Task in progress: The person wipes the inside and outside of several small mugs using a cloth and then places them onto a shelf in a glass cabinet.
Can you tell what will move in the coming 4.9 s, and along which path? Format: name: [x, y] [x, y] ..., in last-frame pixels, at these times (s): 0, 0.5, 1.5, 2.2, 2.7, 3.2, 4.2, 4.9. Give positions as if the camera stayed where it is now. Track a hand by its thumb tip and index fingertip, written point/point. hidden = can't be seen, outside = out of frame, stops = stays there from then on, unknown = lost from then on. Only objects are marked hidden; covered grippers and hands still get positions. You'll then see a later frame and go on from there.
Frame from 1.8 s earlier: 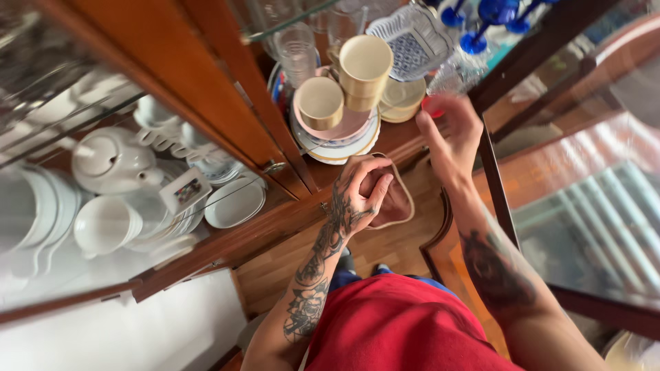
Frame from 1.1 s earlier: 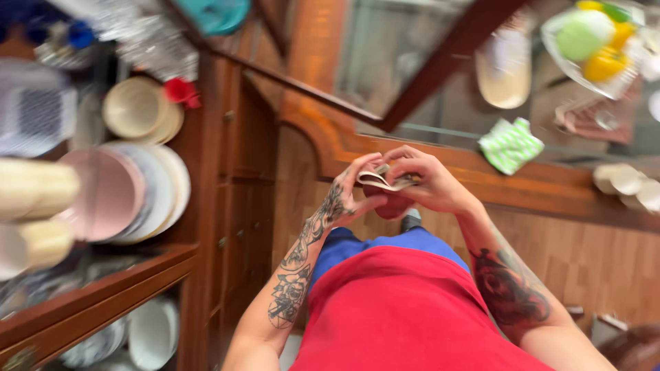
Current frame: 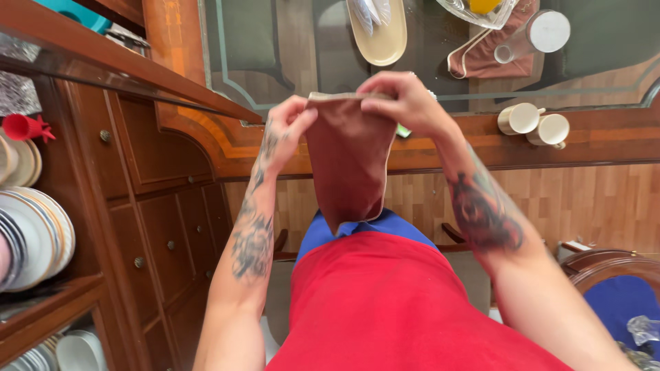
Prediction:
brown cloth with cream trim: [349, 155] [335, 113] [339, 117] stops
green and white checked cloth: [403, 131] [403, 131] [424, 121] [495, 130] outside [561, 109] [343, 134] [473, 144]
small cream mug: [549, 130] [549, 130] [549, 130] [549, 130] [639, 115] [590, 119] [473, 128] [474, 137]
left hand: [311, 114]/[314, 114] [303, 123]/[307, 119] [429, 119]/[428, 123] [502, 128]/[493, 130] [614, 144]/outside [569, 155]/[570, 144] [325, 141]/[339, 130] [476, 186]/[460, 155]
right hand: [366, 107]/[363, 99] [352, 130]/[352, 122] [452, 149]/[456, 144] [559, 144]/[559, 144] outside/[640, 103] [615, 98]/[592, 101] [529, 98]/[499, 104] [502, 103]/[482, 117]

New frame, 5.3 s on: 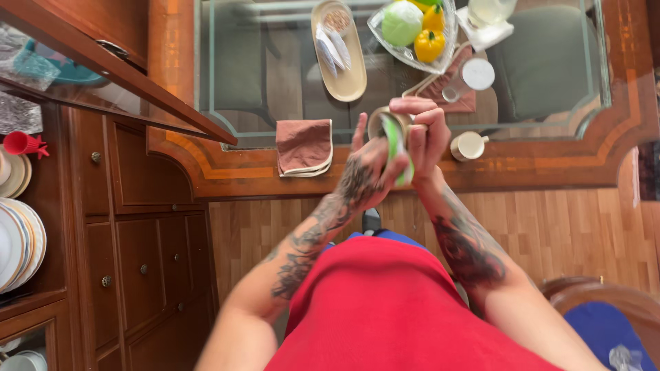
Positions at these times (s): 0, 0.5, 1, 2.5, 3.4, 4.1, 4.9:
green and white checked cloth: [397, 146] [389, 142] [405, 148] [407, 91] [391, 149] [402, 118] [395, 120]
small cream mug: [390, 129] [404, 134] [406, 138] [410, 132] [408, 121] [407, 114] [408, 121]
left hand: [406, 154]/[401, 136] [361, 122]/[384, 127] [422, 176]/[406, 143] [402, 117]/[403, 78] [382, 130]/[397, 127] [417, 124]/[415, 112] [415, 157]/[410, 117]
right hand: [419, 133]/[413, 124] [429, 129]/[423, 127] [441, 123]/[425, 125] [446, 91]/[438, 100] [440, 101]/[417, 99] [442, 97]/[416, 97] [433, 88]/[418, 108]

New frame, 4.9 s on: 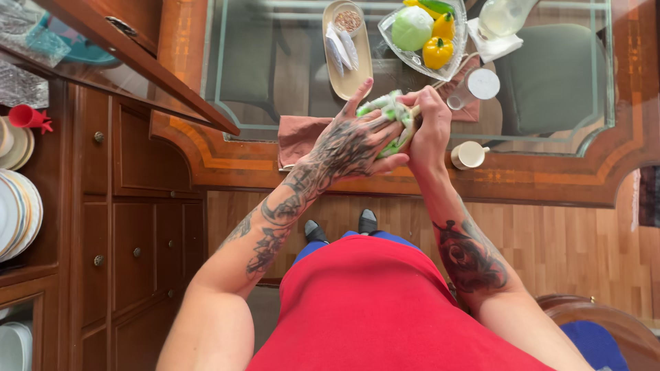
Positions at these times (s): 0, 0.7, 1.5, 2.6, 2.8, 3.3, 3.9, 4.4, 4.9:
green and white checked cloth: [390, 120] [335, 116] [373, 88] [190, 154] [148, 167] [10, 245] [78, 201] [251, 127] [358, 135]
small cream mug: [404, 122] [418, 111] [383, 121] [244, 154] [203, 177] [108, 229] [123, 208] [241, 153] [404, 113]
left hand: [408, 157]/[405, 117] [323, 134]/[333, 123] [344, 101]/[371, 94] [185, 182]/[171, 156] [151, 200]/[121, 172] outside [75, 239]/[56, 223] [220, 159]/[248, 146] [360, 136]/[357, 127]
right hand: [430, 90]/[415, 109] [466, 89]/[443, 88] [380, 156]/[402, 133] [253, 120]/[230, 134] [188, 155]/[168, 161] [86, 199]/[85, 213] [113, 183]/[97, 195] [233, 158]/[227, 139] [407, 101]/[403, 102]

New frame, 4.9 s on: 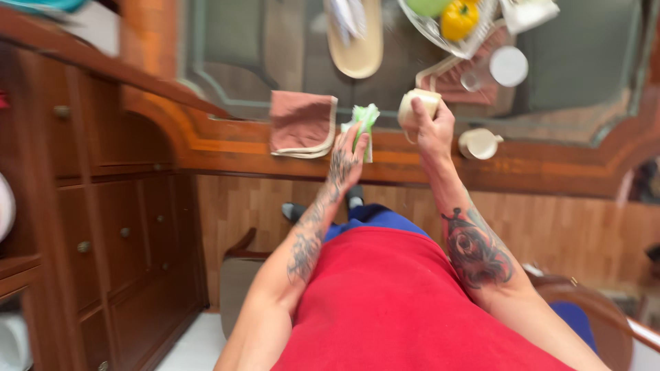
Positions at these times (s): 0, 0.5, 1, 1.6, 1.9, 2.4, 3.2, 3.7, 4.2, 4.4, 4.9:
brown cloth with cream trim: [303, 124] [308, 140] [283, 163] [103, 250] [67, 299] outside outside outside outside outside outside
green and white checked cloth: [362, 126] [369, 139] [369, 139] [369, 139] [369, 139] [369, 139] hidden hidden hidden hidden hidden
small cream mug: [418, 111] [396, 126] [292, 163] [132, 220] [67, 269] outside outside outside outside outside outside
left hand: [365, 133]/[362, 120] [309, 150]/[307, 153] [276, 148]/[272, 126] [24, 258]/[73, 234] outside outside outside outside outside outside outside
right hand: [423, 99]/[417, 97] [416, 114]/[396, 116] [302, 122]/[272, 126] [114, 188]/[128, 217] [41, 265]/[44, 252] outside outside outside outside outside outside

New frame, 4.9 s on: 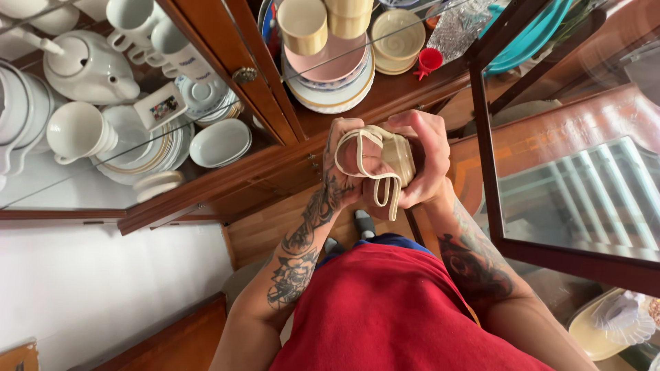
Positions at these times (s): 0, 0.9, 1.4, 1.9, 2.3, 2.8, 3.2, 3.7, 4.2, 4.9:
brown cloth with cream trim: [369, 167] [340, 122] [398, 104] [347, 138] [398, 140] [385, 137] [383, 175] [386, 151] [361, 171] [340, 83]
small cream mug: [396, 157] [446, 127] [435, 118] [436, 113] [424, 119] [412, 126] [412, 114] [403, 112] [379, 81] outside
left hand: [384, 158]/[375, 138] [339, 123]/[334, 111] [421, 135]/[422, 116] [315, 129]/[331, 134] [389, 143]/[390, 125] [391, 138]/[394, 122] [392, 132]/[404, 120] [385, 145]/[384, 137] [388, 139]/[329, 85] [327, 20]/[264, 3]
right hand: [375, 191]/[417, 118] [440, 144]/[475, 72] [445, 105]/[444, 88] [460, 97]/[457, 78] [437, 105]/[436, 88] [425, 109]/[418, 93] [414, 110]/[414, 95] [421, 91]/[416, 86] [413, 71]/[401, 50] outside

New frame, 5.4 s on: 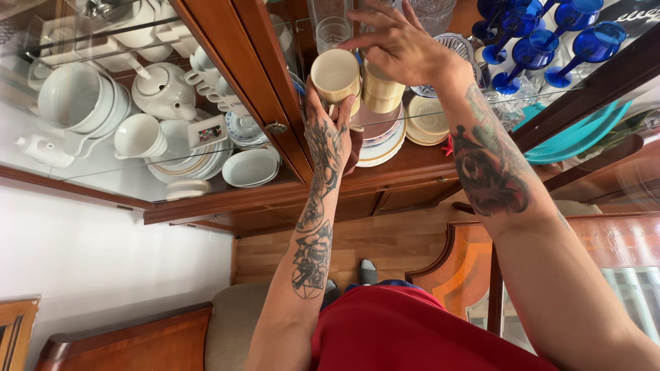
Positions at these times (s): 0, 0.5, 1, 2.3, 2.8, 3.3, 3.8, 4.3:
brown cloth with cream trim: [354, 147] [354, 148] [356, 150] [426, 324] outside outside stops
left hand: [352, 95]/[311, 73] [355, 96]/[313, 73] [358, 102]/[313, 77] [448, 306]/[449, 305] outside outside outside outside
right hand: [370, 48]/[346, 47] [373, 57]/[347, 52] [388, 96]/[406, 43] [444, 321]/[450, 315] outside outside outside outside

